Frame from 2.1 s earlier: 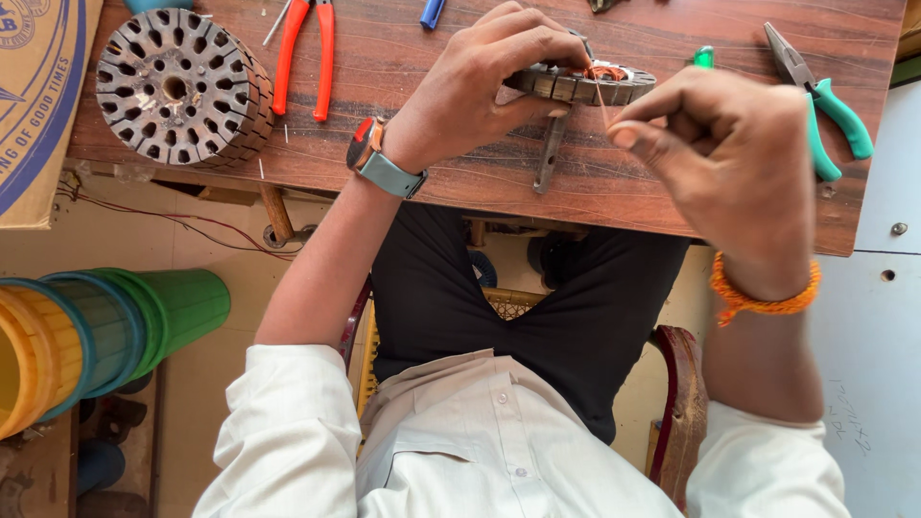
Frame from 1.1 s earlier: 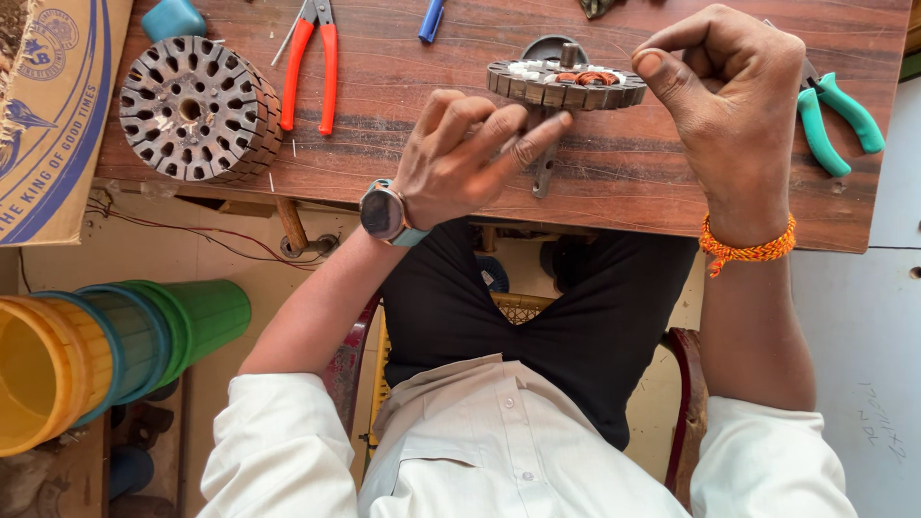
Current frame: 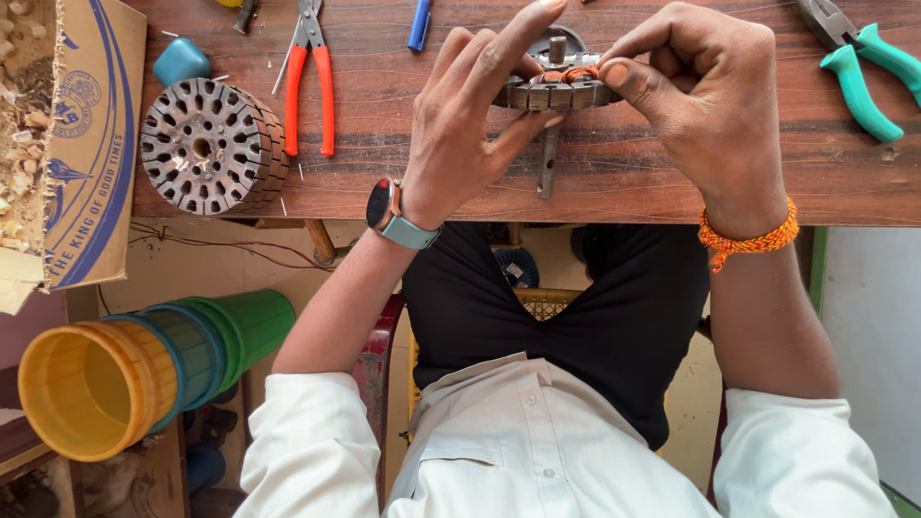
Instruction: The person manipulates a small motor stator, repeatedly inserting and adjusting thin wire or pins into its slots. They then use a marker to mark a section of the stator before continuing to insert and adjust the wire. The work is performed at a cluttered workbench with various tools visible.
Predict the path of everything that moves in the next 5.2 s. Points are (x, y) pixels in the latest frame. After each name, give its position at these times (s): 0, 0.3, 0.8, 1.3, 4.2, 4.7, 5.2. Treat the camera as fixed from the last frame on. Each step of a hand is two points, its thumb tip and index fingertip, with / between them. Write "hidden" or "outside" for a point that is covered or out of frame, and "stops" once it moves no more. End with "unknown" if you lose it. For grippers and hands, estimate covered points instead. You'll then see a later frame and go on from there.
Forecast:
small motor stator with copper coils: (561, 86) (555, 90) (559, 84) (541, 64) (537, 125) (529, 118) (543, 119)
thin copper wire: (596, 69) (583, 79) (588, 64) (537, 89) hidden (484, 192) (479, 215)
left hand: (554, 111)/(552, 10) (536, 105)/(546, 42) (549, 112)/(540, 42) (526, 91)/(512, 39) (490, 169)/(465, 123) (465, 165)/(459, 103) (483, 173)/(482, 132)
right hand: (601, 64)/(613, 59) (591, 75)/(598, 70) (596, 54)/(606, 51) (550, 103)/(561, 89) unknown

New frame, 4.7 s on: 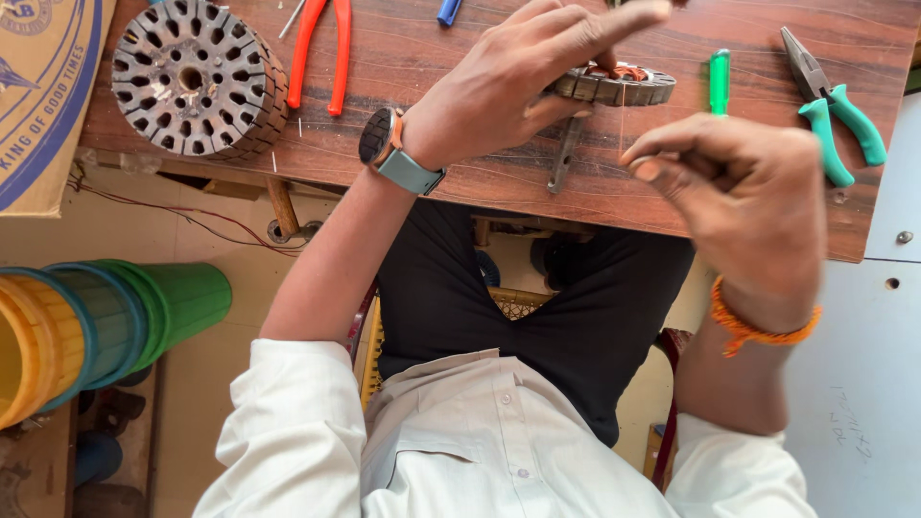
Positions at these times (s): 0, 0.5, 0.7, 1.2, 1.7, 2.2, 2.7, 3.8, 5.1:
small motor stator with copper coils: (607, 83) (610, 90) (611, 90) (587, 78) (587, 78) (587, 78) (612, 90) (598, 83) (598, 83)
thin copper wire: (622, 129) (586, 161) (579, 178) (609, 161) (562, 41) (617, 35) (695, 86) hidden hidden
left hand: (575, 109)/(631, 26) (586, 121)/(615, 72) (581, 123)/(620, 91) (564, 159)/(563, 143) (536, 134)/(546, 128) (558, 120)/(566, 106) (591, 117)/(644, 26) (562, 148)/(591, 139) (556, 111)/(566, 106)
right hand: (641, 160)/(640, 150) (598, 192)/(592, 186) (584, 210)/(578, 201) (644, 155)/(644, 154) (582, 22)/(595, 27) outside (756, 87)/(759, 87) (570, 212)/(568, 203) unknown

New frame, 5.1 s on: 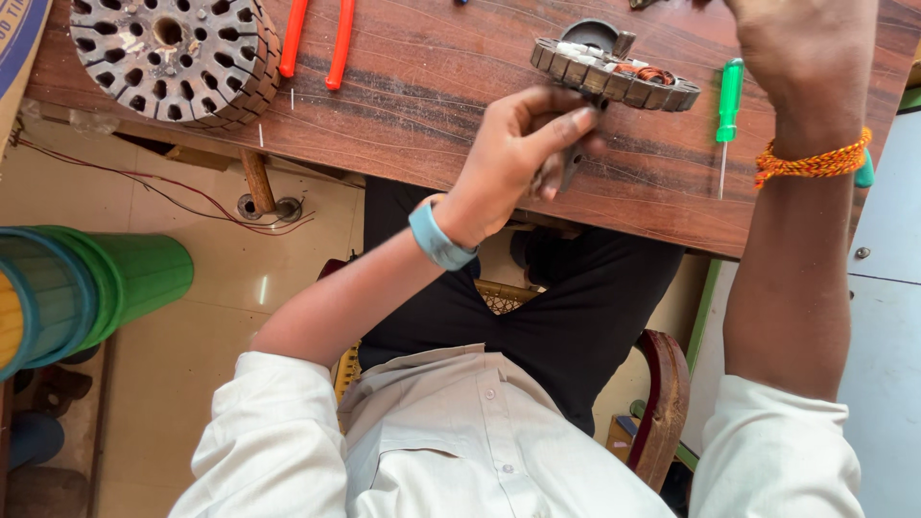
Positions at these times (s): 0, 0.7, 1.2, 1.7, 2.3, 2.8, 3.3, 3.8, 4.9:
small motor stator with copper coils: (614, 75) (646, 87) (639, 82) (629, 84) (620, 85) (620, 85) (620, 85) (620, 85) (648, 109)
thin copper wire: hidden hidden hidden (596, 165) (605, 231) (619, 92) (629, 53) hidden (660, 158)
left hand: (583, 112)/(592, 108) (616, 107)/(652, 57) (617, 100)/(645, 56) (613, 108)/(642, 55) (584, 181)/(617, 172) (586, 155)/(588, 147) (579, 126)/(596, 123) (626, 144)/(634, 110) (619, 124)/(657, 89)

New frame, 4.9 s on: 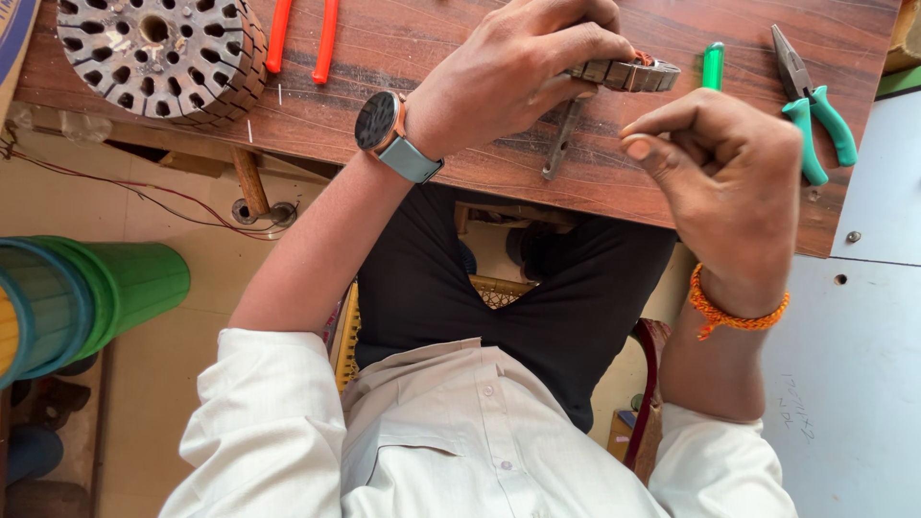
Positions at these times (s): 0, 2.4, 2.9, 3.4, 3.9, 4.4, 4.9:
small motor stator with copper coils: (613, 72) (649, 54) (649, 54) (649, 66) (639, 68) (661, 65) (654, 52)
thin copper wire: (625, 115) hidden hidden (638, 111) (565, 175) (584, 162) (606, 146)
left hand: (587, 90)/(619, 49) (573, 99)/(583, 88) (605, 96)/(633, 46) (600, 82)/(651, 37) (599, 110)/(641, 48) (588, 87)/(646, 44) (583, 107)/(631, 105)

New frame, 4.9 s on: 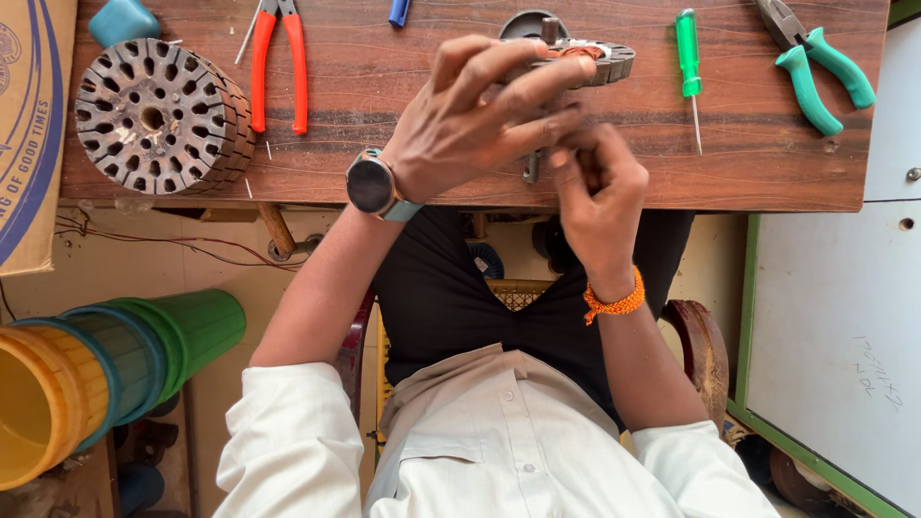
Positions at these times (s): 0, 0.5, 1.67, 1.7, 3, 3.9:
small motor stator with copper coils: (573, 62) (547, 69) stops
thin copper wire: (561, 152) (577, 132) (595, 19) (598, 19) hidden (542, 47)
left hand: (536, 116)/(576, 110) (526, 129)/(539, 118) (517, 119)/(536, 95) (515, 121)/(531, 97) (531, 120)/(574, 92) (520, 118)/(540, 108)
right hand: (556, 147)/(562, 156) (604, 133)/(610, 129) outside outside (557, 151)/(556, 149) (567, 32)/(566, 31)

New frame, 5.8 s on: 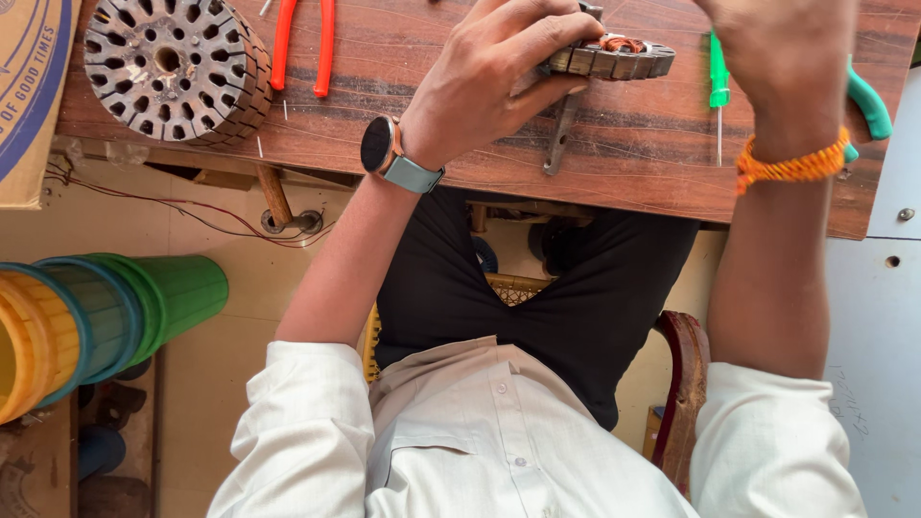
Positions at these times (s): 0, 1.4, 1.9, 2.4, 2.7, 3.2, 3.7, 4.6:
small motor stator with copper coils: (604, 58) (577, 48) (577, 48) (577, 48) (577, 48) (604, 59) stops
thin copper wire: hidden hidden (580, 77) (595, 75) (604, 74) (619, 72) (602, 100) (563, 156)
left hand: (568, 79)/(586, 26) (562, 126)/(592, 111) (558, 123)/(557, 106) (557, 85)/(570, 77) (576, 94)/(575, 71) (562, 70)/outside (552, 72)/(610, 2) (542, 110)/(563, 103)

